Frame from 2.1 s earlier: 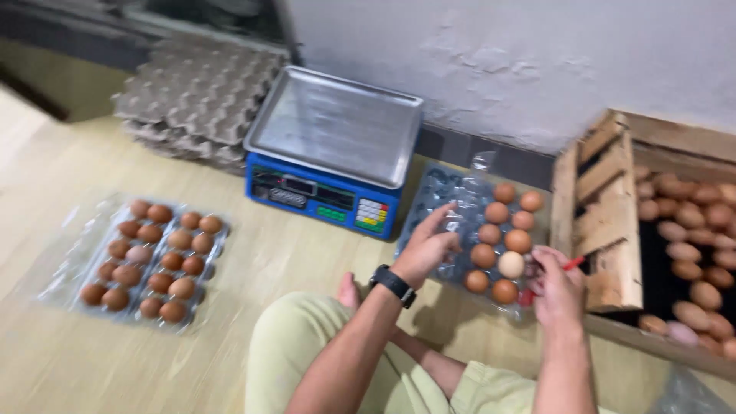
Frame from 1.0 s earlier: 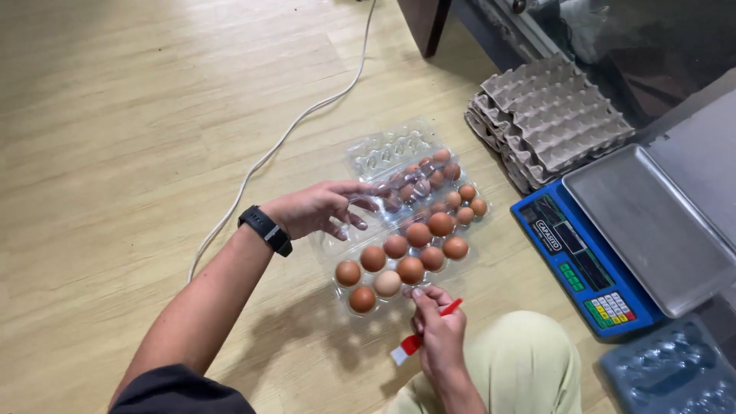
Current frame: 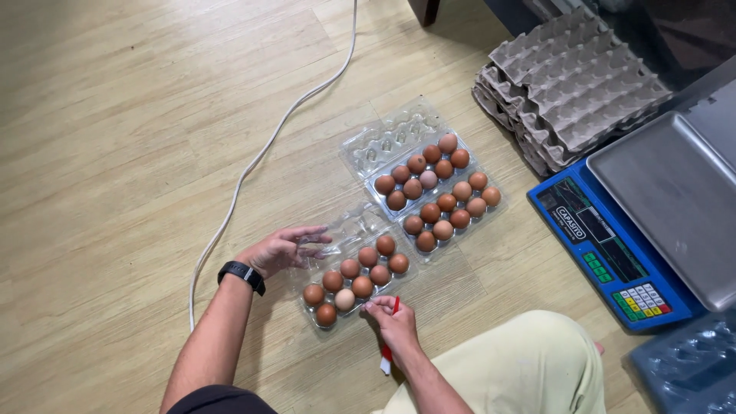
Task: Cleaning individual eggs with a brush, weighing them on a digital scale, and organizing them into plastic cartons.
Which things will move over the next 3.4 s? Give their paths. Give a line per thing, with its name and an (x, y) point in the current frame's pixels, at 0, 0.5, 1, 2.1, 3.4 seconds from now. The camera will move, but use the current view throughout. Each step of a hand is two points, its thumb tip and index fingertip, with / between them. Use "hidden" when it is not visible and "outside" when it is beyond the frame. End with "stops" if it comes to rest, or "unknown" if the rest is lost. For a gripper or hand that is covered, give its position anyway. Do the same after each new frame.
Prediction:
red brush with white bristles: (390, 338) (395, 339) (415, 341) outside outside
left hand: (295, 259)/(328, 230) (300, 253)/(329, 226) (299, 234)/(307, 226) outside outside
right hand: (366, 305)/(368, 303) (373, 304)/(372, 304) (411, 295)/(405, 301) outside outside

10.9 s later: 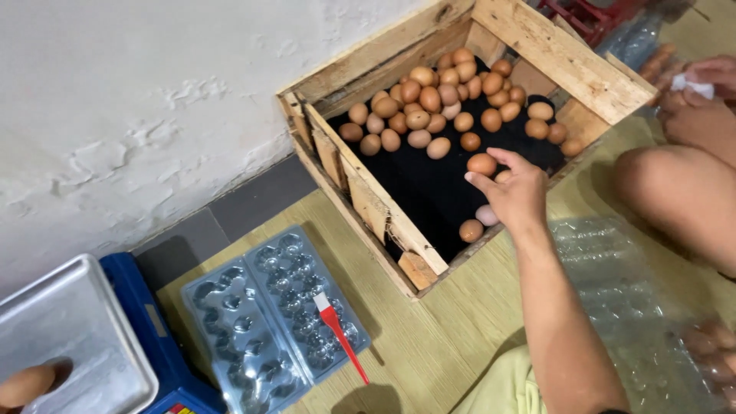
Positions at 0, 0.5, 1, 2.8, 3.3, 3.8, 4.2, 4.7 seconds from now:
reddish brown egg: (482, 164) (162, 335) (70, 400) hidden hidden outside stops
light brown egg: (504, 177) (216, 320) hidden (58, 395) stops
light brown egg: hidden hidden hidden hidden hidden hidden (357, 97) (77, 357)
brown egg: hidden hidden hidden hidden (400, 73) (394, 89) (387, 106) (103, 344)
right hand: (470, 178)/(490, 152) (174, 356)/(175, 307) outside/(74, 372) (388, 117)/(384, 86) (406, 73)/(401, 67) (411, 129)/(424, 116) (347, 111)/(361, 84) (90, 370)/(60, 343)

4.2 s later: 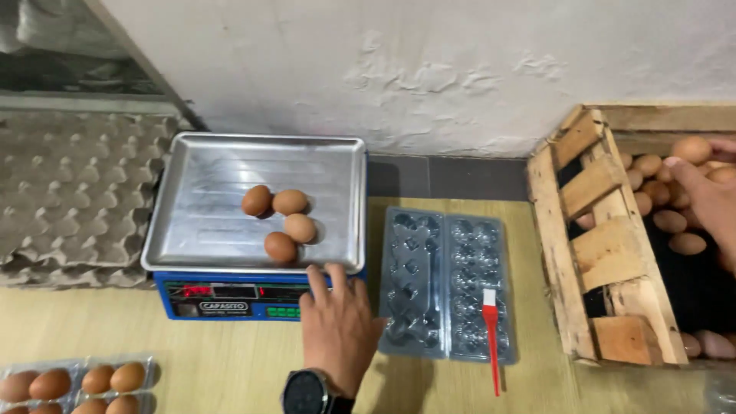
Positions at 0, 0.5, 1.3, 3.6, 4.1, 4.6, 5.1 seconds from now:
light brown egg: (691, 149) (330, 207) (314, 206) stops
brown egg: (722, 176) (358, 211) (340, 170) hidden hidden (327, 183) (327, 183)
pale pinkish brown egg: hidden hidden hidden hidden (676, 211) outside (411, 193)
brown egg: hidden hidden hidden hidden hidden outside (462, 192)
left hand: (391, 318)/(349, 289) (370, 296)/(363, 281) (362, 299)/(358, 282) unknown
right hand: (669, 156)/(702, 141) (334, 223)/(331, 191) (329, 180)/(334, 156) (651, 204)/(660, 192) (675, 210)/(690, 208) outside (410, 214)/(422, 175)

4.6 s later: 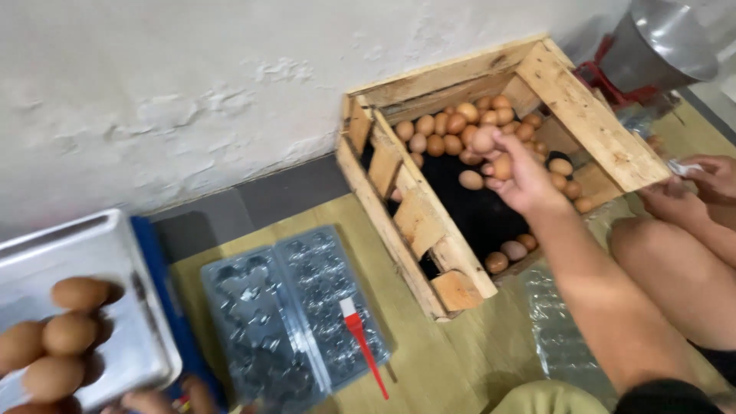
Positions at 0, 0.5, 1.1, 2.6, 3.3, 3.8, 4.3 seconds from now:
pale pinkish brown egg: (484, 139) (165, 286) (108, 359) (115, 381) (115, 381) hidden hidden
brown egg: (503, 167) (236, 252) (158, 319) (120, 312) stops
pale tan egg: (470, 179) (470, 179) (470, 179) (470, 179) (470, 179) (492, 176) (475, 166)
left hand: (249, 407)/(196, 383) (221, 405)/(193, 381) (213, 397)/(187, 377) (210, 413)/(186, 389) unknown
right hand: (493, 135)/(493, 141) (179, 309)/(180, 251) (126, 376)/(120, 331) (165, 326)/(164, 300) (523, 177)/(527, 170) (478, 175)/(478, 166) (453, 164)/(469, 151)

